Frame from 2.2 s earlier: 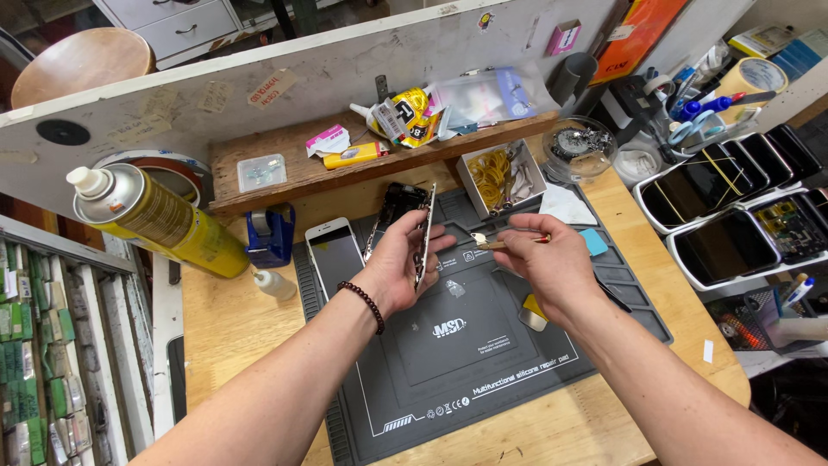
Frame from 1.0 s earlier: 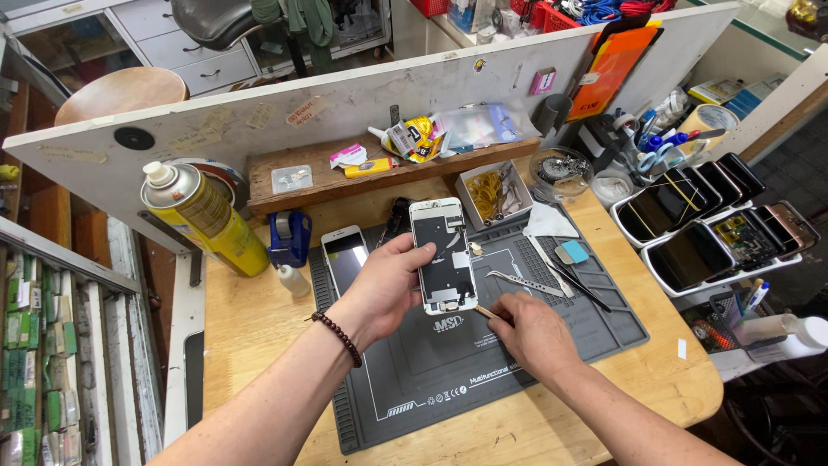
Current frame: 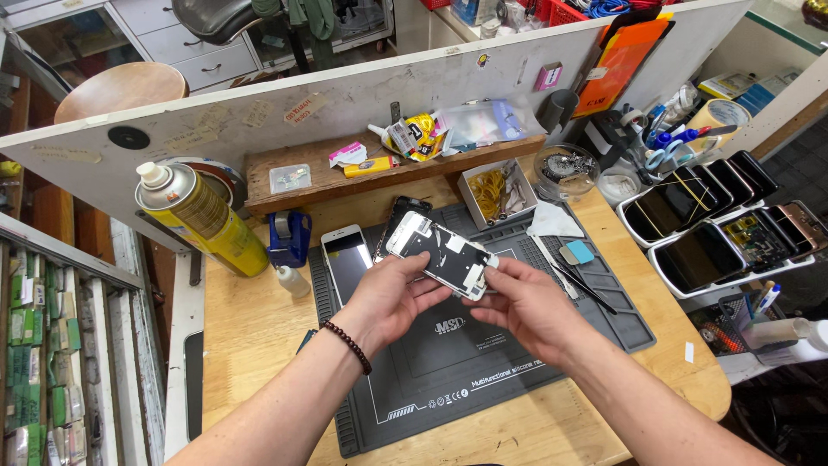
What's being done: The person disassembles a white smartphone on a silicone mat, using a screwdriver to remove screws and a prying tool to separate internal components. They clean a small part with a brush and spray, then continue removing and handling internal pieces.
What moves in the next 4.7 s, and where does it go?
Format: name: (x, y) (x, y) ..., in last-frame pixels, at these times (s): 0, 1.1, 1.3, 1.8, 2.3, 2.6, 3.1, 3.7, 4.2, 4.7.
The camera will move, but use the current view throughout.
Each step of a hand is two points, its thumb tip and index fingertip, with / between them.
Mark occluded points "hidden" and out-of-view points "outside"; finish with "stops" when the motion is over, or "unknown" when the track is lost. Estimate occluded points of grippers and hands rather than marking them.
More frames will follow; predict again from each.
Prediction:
white phone screen assembly: (441, 255) (453, 298) (465, 285) (490, 267) (497, 265) (491, 262) (468, 259) (455, 260) (456, 264) (460, 267)
brass screwdriver: hidden hidden hidden hidden hidden (560, 211) (503, 192) (480, 199) (509, 164) (518, 249)
left hand: (426, 257)/(431, 256) (437, 304)/(430, 280) (457, 313)/(440, 273) (481, 295)/(462, 255) (487, 297)/(466, 262) (480, 294)/(461, 258) (452, 297)/(435, 248) (438, 297)/(422, 250) (438, 301)/(419, 254) (447, 271)/(443, 263)
right hand: (497, 267)/(478, 274) (575, 293)/(582, 293) (576, 291)/(587, 289) (583, 276)/(590, 271) (578, 256)/(580, 254) (552, 219)/(544, 207) (508, 197)/(503, 179) (478, 202)/(479, 186) (519, 165)/(528, 168) (554, 227)/(540, 240)

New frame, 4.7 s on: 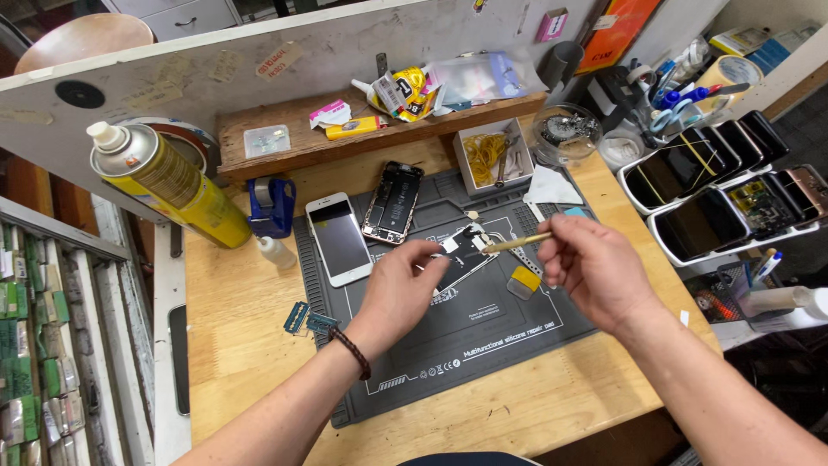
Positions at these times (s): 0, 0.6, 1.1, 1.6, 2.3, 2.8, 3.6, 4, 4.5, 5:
brass screwdriver: (520, 242) (514, 252) (537, 231) (499, 235) (487, 237) (459, 234) (461, 228) (486, 226) (506, 223) (512, 226)
left hand: (441, 264)/(437, 255) (441, 275)/(430, 278) (439, 294)/(429, 256) (448, 291)/(428, 252) (445, 294)/(425, 250) (445, 296)/(425, 249) (442, 297)/(423, 249) (443, 295)/(425, 248) (445, 292)/(425, 245) (462, 260)/(447, 233)
right hand: (561, 218)/(544, 232) (518, 245)/(520, 244) (545, 224)/(546, 221) (501, 233)/(503, 222) (492, 232)/(493, 220) (461, 236)/(463, 221) (463, 227)/(464, 216) (485, 227)/(488, 220) (503, 223)/(502, 213) (523, 220)/(523, 216)

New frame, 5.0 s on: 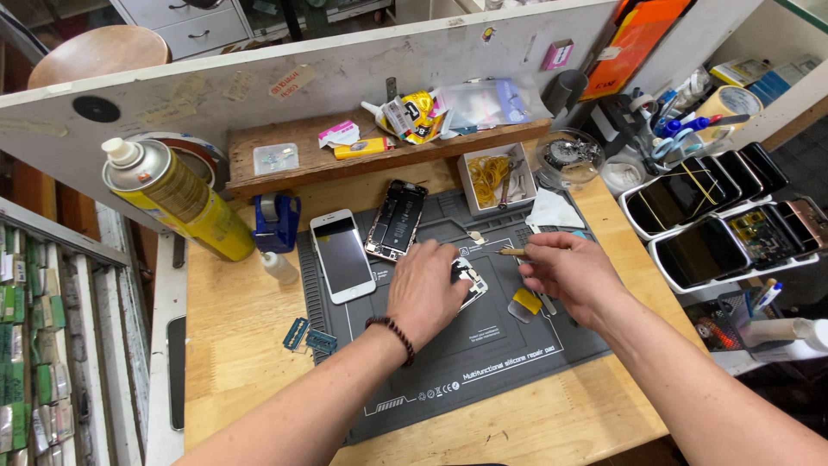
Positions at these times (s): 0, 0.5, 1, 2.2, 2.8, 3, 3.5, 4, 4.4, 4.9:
brass screwdriver: (517, 252) (533, 246) (473, 233) (477, 226) (506, 220) (516, 217) (546, 210) (515, 272) (500, 277) (490, 277)
left hand: (469, 285)/(454, 258) (471, 247)/(466, 250) (418, 238)/(415, 228) (446, 243)/(442, 223) (478, 235)/(479, 216) (474, 231)/(474, 218) (464, 314)/(437, 278) (455, 322)/(433, 279) stops
right hand: (529, 247)/(528, 243) (553, 233)/(545, 221) (470, 236)/(472, 228) (479, 236)/(478, 231) (502, 241)/(497, 233) (509, 243)/(507, 239) (531, 204)/(528, 211) (527, 253)/(522, 251) (511, 259)/(505, 254) (503, 260)/(497, 256)

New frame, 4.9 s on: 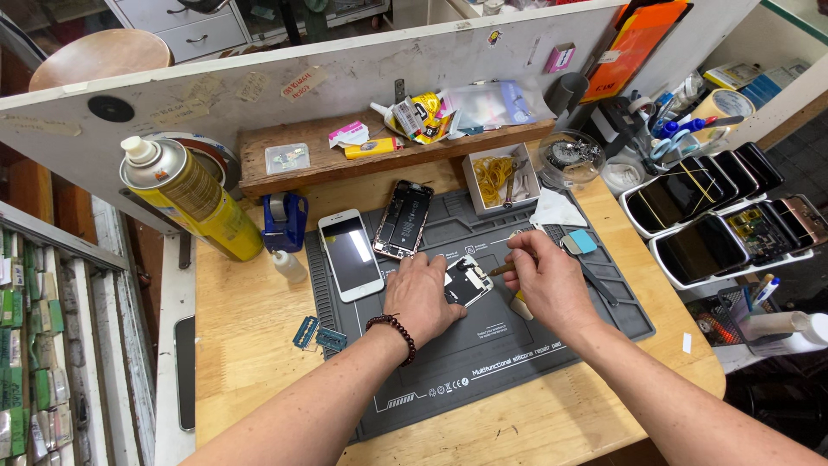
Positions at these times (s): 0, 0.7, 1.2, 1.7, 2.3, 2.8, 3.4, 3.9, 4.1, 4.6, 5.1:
brass screwdriver: (503, 268) (491, 275) hidden hidden (490, 269) (487, 269) (490, 263) (491, 265) (492, 265) (478, 265) (467, 263)
right hand: (516, 251)/(510, 247) (488, 259)/(499, 260) (477, 261)/(482, 253) (478, 262)/(467, 249) (490, 259)/(487, 247) (488, 260)/(491, 250) (494, 259)/(482, 251) (499, 257)/(488, 248) (497, 260)/(490, 250) (481, 266)/(476, 254) (477, 267)/(468, 259)

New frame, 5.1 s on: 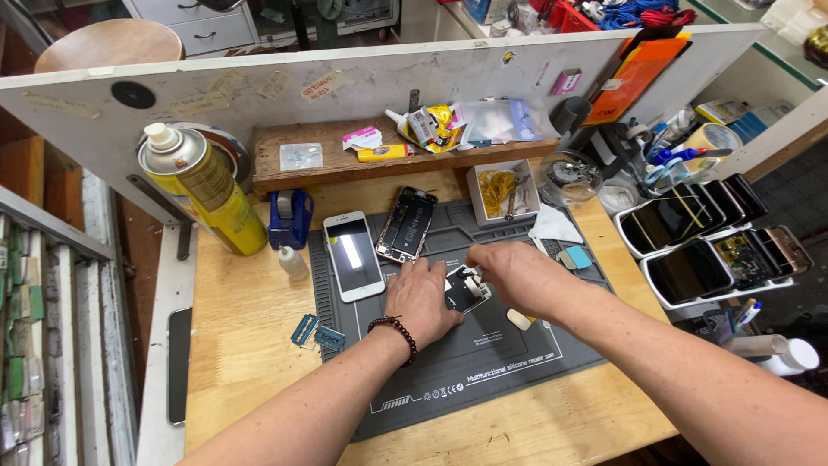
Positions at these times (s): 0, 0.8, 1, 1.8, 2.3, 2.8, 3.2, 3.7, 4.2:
brass screwdriver: (474, 271) (477, 268) (479, 274) (486, 264) (486, 265) (485, 266) (479, 255) (475, 255) (470, 255)
right hand: (484, 275)/(475, 267) (482, 268)/(479, 260) (482, 278)/(479, 266) (497, 259)/(494, 248) (495, 258)/(490, 247) (496, 259)/(489, 246) (477, 259)/(485, 251) (467, 251)/(458, 243) (469, 253)/(466, 240)

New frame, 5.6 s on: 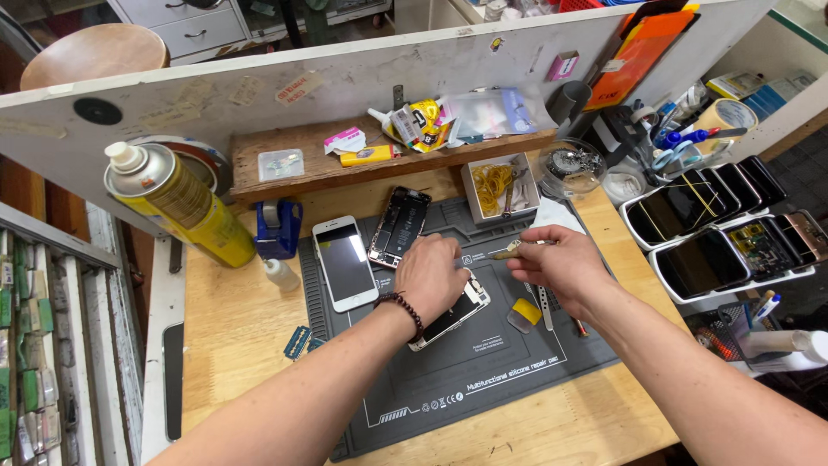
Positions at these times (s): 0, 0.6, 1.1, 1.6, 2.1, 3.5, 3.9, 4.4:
brass screwdriver: (515, 252) (522, 241) (524, 258) (494, 273) (496, 271) (470, 259) (470, 265) hidden
left hand: (466, 274)/(455, 258) (471, 248)/(472, 248) (459, 272)/(457, 266) (456, 335)/(439, 297) stops
right hand: (521, 247)/(522, 240) (530, 234)/(529, 230) (521, 254)/(518, 247) (501, 269)/(497, 255) (501, 266)/(496, 255) (475, 261)/(456, 239) (475, 268)/(459, 253) (489, 263)/(477, 249)

